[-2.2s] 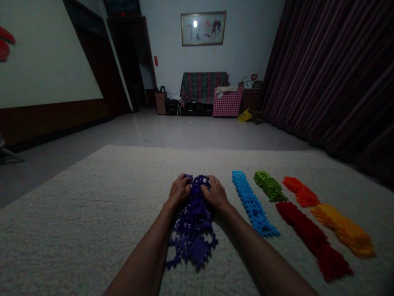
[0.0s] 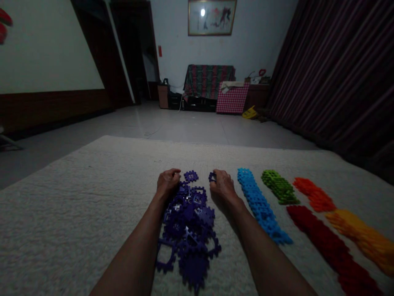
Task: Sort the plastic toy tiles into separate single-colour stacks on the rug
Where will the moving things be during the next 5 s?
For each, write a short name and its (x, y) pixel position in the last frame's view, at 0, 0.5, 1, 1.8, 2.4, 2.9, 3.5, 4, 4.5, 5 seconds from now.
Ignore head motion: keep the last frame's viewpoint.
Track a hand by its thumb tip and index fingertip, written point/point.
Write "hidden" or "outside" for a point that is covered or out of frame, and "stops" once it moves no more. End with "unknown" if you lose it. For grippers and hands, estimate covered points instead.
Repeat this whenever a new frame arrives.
purple patterned tile: (191, 176) (191, 176) (195, 178) (218, 171) stops
purple square frame tile: (198, 194) (198, 194) (198, 194) (198, 194) (198, 194) (198, 192) (191, 191) (199, 177) stops
left hand: (179, 175)/(180, 172) (178, 174)/(182, 171) (184, 179)/(192, 174) (187, 178)/(190, 174) (187, 178)/(191, 174) (187, 175)/(189, 170) (189, 176)/(191, 174) (195, 176)/(194, 177) (195, 177)/(195, 182) (197, 180)/(196, 186)
right hand: (214, 183)/(212, 172) (219, 180)/(215, 172) (195, 182)/(195, 178) (215, 173)/(222, 167) (216, 175)/(220, 169) (193, 191)/(194, 185) (189, 196)/(188, 196) (203, 179)/(203, 180) (203, 176)/(201, 176) (197, 182)/(197, 172)

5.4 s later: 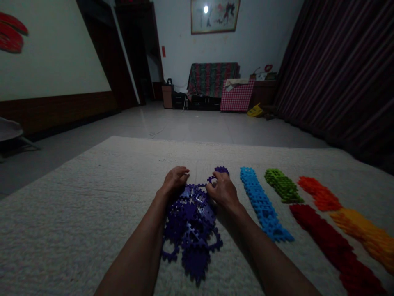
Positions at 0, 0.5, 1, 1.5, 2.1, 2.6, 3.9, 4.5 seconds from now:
purple square frame tile: (213, 181) (217, 184) (221, 170) (218, 172) (220, 171) (220, 171) (220, 171) hidden
purple patterned tile: hidden hidden (202, 197) (202, 197) (206, 197) (210, 196) (219, 189) (220, 168)
right hand: (210, 183)/(211, 174) (216, 187)/(219, 180) (218, 170)/(224, 168) (213, 174)/(213, 171) (205, 197)/(205, 196) (206, 196)/(208, 192) (213, 190)/(220, 187) (216, 171)/(220, 165)

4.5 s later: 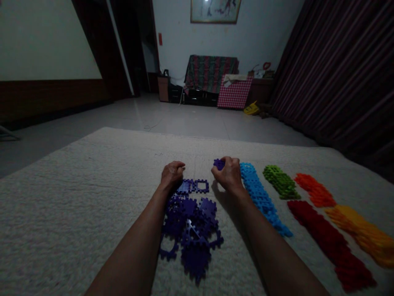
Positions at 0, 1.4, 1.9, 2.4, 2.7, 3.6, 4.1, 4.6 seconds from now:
left hand: (181, 168)/(185, 165) (181, 168)/(185, 166) (181, 168)/(185, 165) (185, 168)/(187, 164) (182, 172)/(183, 168) (189, 185)/(191, 179) stops
right hand: (215, 167)/(220, 160) (215, 167)/(220, 160) (213, 163)/(220, 153) (217, 191)/(210, 185) (214, 192)/(207, 188) (211, 192)/(204, 188) (208, 194)/(200, 192) (209, 194)/(203, 194)

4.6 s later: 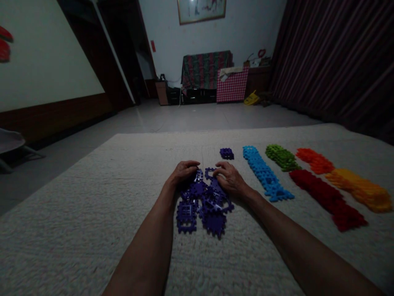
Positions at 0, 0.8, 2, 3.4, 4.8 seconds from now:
purple square frame tile: (211, 173) (214, 172) (225, 172) (225, 150) (224, 151)
right hand: (218, 176)/(212, 176) (221, 171)/(216, 167) (222, 173)/(224, 165) (222, 152)/(227, 146) (221, 154)/(228, 146)

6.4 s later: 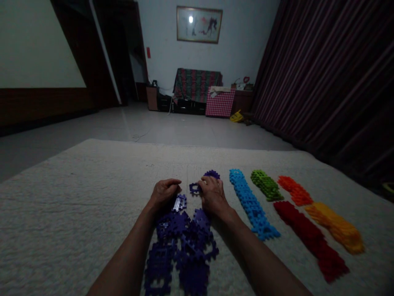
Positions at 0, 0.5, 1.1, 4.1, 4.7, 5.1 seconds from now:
purple square frame tile: hidden hidden (211, 176) (206, 184) hidden hidden
purple patterned tile: hidden hidden hidden (202, 183) (197, 183) (193, 182)
right hand: (205, 193)/(197, 184) (209, 179)/(213, 171) (204, 189)/(205, 180) (205, 184)/(208, 178) (194, 184)/(199, 180) (191, 189)/(196, 184)

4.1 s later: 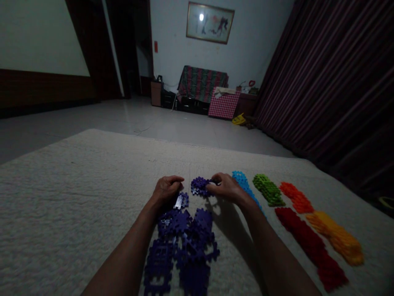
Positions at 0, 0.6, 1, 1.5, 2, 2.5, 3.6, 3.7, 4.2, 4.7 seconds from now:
purple patterned tile: (204, 183) (199, 183) (196, 181) (194, 183) (213, 177) (215, 176) (218, 176) stops
right hand: (207, 184)/(211, 179) (197, 184)/(201, 180) (193, 189)/(198, 184) (191, 189)/(194, 182) (214, 183)/(210, 177) (211, 176)/(217, 173) (211, 194)/(207, 194) (210, 198)/(204, 198) (208, 192)/(212, 184) (205, 193)/(210, 187)

